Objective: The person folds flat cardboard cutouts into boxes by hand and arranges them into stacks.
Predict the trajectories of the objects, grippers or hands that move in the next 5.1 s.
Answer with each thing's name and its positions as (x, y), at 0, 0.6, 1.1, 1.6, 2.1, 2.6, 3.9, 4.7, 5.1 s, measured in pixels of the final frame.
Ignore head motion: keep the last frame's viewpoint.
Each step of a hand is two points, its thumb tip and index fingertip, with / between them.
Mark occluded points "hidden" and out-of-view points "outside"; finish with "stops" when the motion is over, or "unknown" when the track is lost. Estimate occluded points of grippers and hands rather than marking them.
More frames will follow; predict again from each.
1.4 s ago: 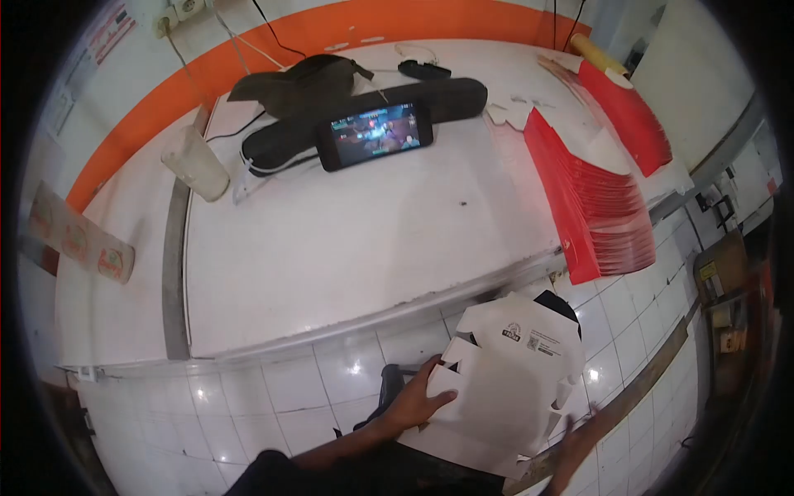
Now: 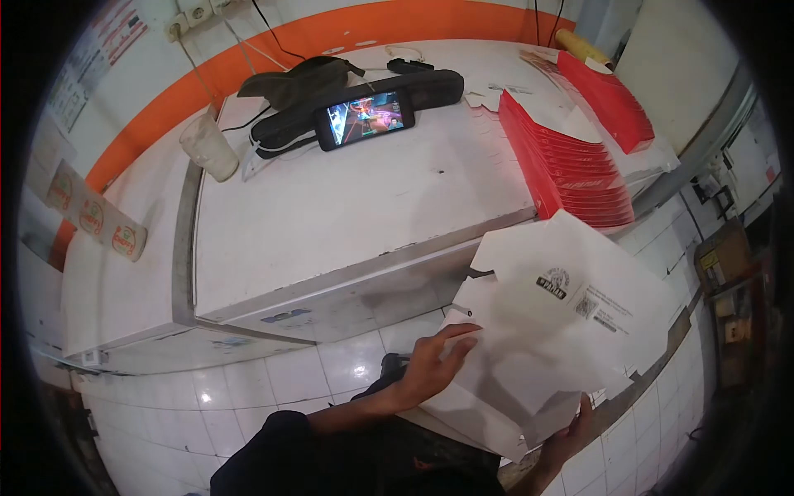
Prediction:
red and white cardboard box cutout: (558, 332) (539, 359) (550, 331) (617, 309) (601, 263) (607, 270) (505, 341) (543, 362) (525, 379)
left hand: (474, 353)/(475, 329) (468, 397)/(485, 375) (485, 395)/(484, 388) (561, 409)/(577, 383) (583, 364)/(589, 347) (588, 388)/(596, 373) (492, 393)/(490, 387) (547, 427)/(547, 418) (537, 440)/(539, 436)
right hand: (566, 414)/(583, 396) (564, 411)/(572, 395) (565, 416)/(563, 413) (583, 402)/(574, 400) (562, 442)/(578, 417) (567, 430)/(587, 399) (515, 437)/(520, 424) (547, 436)/(564, 445) (535, 444)/(554, 443)

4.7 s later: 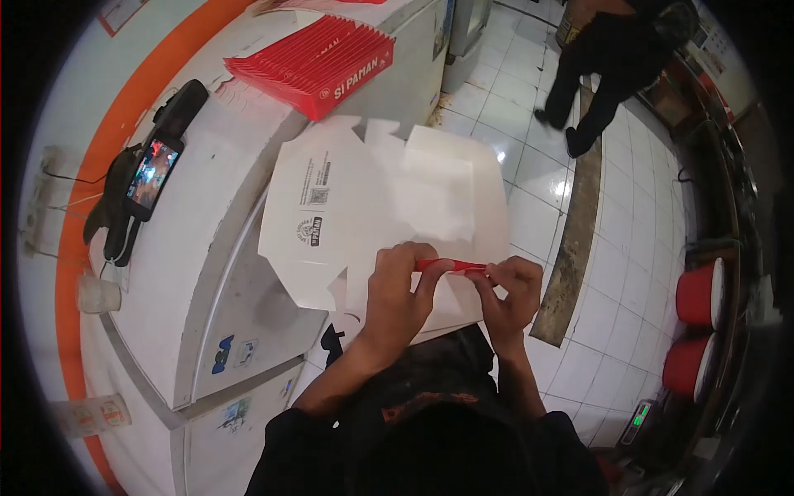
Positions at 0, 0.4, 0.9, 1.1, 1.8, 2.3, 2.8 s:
red and white cardboard box cutout: (391, 213) (388, 240) (522, 28) outside (244, 54) (245, 31) hidden
stack of flat white cardboard cutouts: (440, 316) (440, 316) (417, 244) (424, 243) (430, 238) (386, 244) (191, 216)
stack of nested red folded boxes: (316, 64) (316, 64) (316, 64) (316, 64) (316, 64) (316, 64) (346, 46)
left hand: (447, 266)/(433, 258) (452, 286)/(443, 280) (347, 297)/(299, 276) (355, 294)/(329, 275) (344, 278)/(347, 275) (309, 320)/(304, 302) (154, 248)/(142, 251)
right hand: (472, 274)/(495, 269) (468, 290)/(480, 275) (590, 160)/(591, 147) outside (232, 51)/(250, 55) outside (371, 37)/(379, 50)

